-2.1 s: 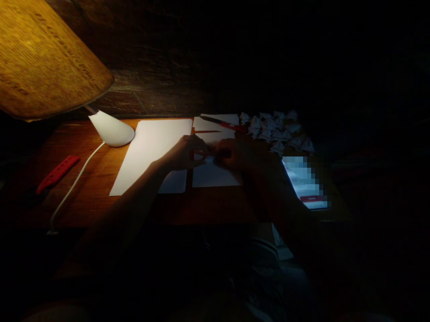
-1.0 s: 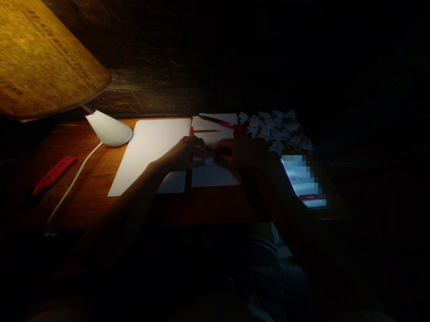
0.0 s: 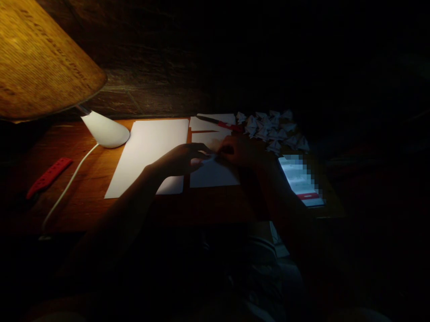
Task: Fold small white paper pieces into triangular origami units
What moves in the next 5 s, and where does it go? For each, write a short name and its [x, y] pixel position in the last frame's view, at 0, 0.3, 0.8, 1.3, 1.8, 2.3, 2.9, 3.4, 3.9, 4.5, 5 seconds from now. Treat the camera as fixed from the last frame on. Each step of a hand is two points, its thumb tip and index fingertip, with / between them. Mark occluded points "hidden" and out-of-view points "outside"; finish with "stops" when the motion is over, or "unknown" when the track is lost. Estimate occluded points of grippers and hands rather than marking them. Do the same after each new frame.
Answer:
small folded white paper piece: [212, 156] [212, 156] [210, 156] [208, 155] [207, 154] [208, 152] [208, 147] [206, 147] [205, 148] stops
left hand: [200, 162]/[211, 161] [201, 164]/[213, 160] [200, 165]/[214, 158] [201, 164]/[213, 158] [206, 157]/[208, 152] [205, 153]/[204, 150] [206, 143]/[206, 145] [205, 141]/[206, 146] [205, 142]/[202, 145] [205, 144]/[206, 147] [206, 145]/[205, 149]
right hand: [221, 155]/[216, 155] [216, 155]/[217, 154] [212, 154]/[217, 154] [216, 153]/[213, 152] [218, 154]/[213, 153] [209, 157]/[212, 155] [206, 153]/[211, 153] [204, 151]/[212, 153] [203, 149]/[211, 153] [208, 150]/[209, 153] [207, 150]/[209, 153]

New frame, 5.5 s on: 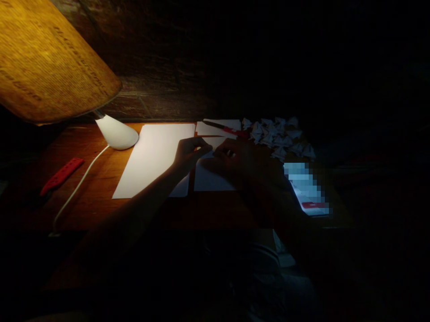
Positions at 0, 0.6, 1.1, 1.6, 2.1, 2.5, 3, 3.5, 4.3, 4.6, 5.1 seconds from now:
small folded white paper piece: [210, 154] [210, 152] [211, 152] [213, 153] [214, 152] [216, 151] [216, 148] [215, 146] [213, 150] stops
left hand: [211, 147]/[207, 152] [210, 144]/[205, 151] [214, 148]/[210, 153] [214, 153]/[212, 157] [216, 153]/[212, 158] [212, 152]/[209, 157] [209, 147]/[207, 152] [210, 141]/[207, 154] [215, 152]/[206, 159] [213, 154]/[210, 158] [210, 155]/[216, 155]
right hand: [214, 154]/[215, 157] [217, 152]/[216, 156] [214, 151]/[216, 154] [217, 149]/[218, 152] [220, 146]/[222, 150] [220, 144]/[226, 151] [220, 140]/[226, 152] [218, 146]/[222, 155] [211, 153]/[220, 163] [212, 155]/[219, 162] [216, 157]/[222, 163]

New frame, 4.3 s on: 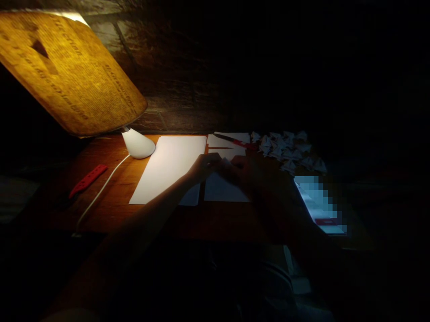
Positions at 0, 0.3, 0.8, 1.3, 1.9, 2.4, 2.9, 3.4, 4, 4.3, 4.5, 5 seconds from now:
small folded white paper piece: [224, 162] [223, 163] [223, 164] [222, 165] [216, 162] stops
left hand: [225, 163]/[216, 170] [223, 165]/[220, 169] [220, 166]/[225, 166] [218, 167]/[221, 170] [223, 162]/[219, 162] [222, 164]/[211, 167] [218, 158]/[212, 161] [220, 162]/[212, 164] [218, 157]/[211, 160] [221, 161]/[215, 162] [219, 156]/[214, 160] [221, 163]/[215, 163]
right hand: [222, 164]/[230, 174] [222, 166]/[229, 173] [226, 168]/[231, 174] [222, 172]/[226, 174] [214, 171]/[221, 173] [212, 169]/[219, 174] [212, 163]/[220, 175] [213, 166]/[220, 176] [215, 167]/[222, 178] [217, 166]/[221, 174] [217, 166]/[221, 174] [215, 170]/[223, 177]

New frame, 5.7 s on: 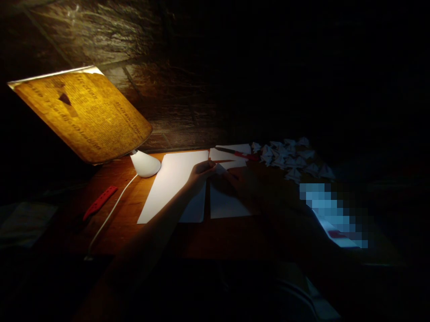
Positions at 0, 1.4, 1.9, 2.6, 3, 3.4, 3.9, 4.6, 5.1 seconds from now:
left hand: [219, 168]/[215, 172] [223, 170]/[218, 175] [222, 168]/[220, 170] [221, 172]/[218, 167] [222, 173]/[217, 169] [221, 169]/[215, 169] [219, 169]/[212, 167] [216, 169]/[210, 166] [215, 166]/[208, 165]
right hand: [221, 174]/[225, 184] [225, 166]/[224, 172] [226, 166]/[224, 172] [226, 167]/[223, 172] [226, 165]/[228, 175] [221, 172]/[225, 177] [222, 169]/[228, 176] [224, 169]/[228, 175] [221, 177]/[227, 181]

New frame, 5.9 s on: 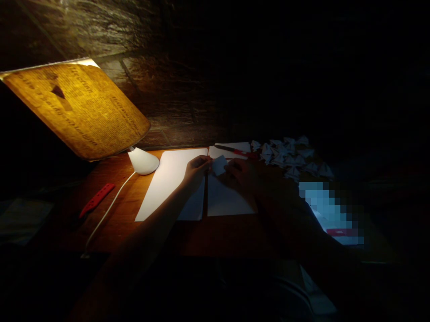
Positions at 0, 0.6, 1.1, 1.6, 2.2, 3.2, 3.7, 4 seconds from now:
small folded white paper piece: [218, 165] [224, 164] [222, 167] [221, 169] [221, 179] stops
left hand: [215, 161]/[209, 163] [218, 165]/[216, 167] [219, 167]/[214, 167] [222, 171]/[213, 165] [218, 179]/[221, 174] [217, 181]/[223, 184] stops
right hand: [223, 167]/[227, 172] [229, 157]/[232, 165] [227, 165]/[229, 163] [227, 169]/[223, 164] [225, 176]/[223, 173] [227, 182]/[224, 178] [228, 182]/[224, 178] [230, 183]/[225, 178]

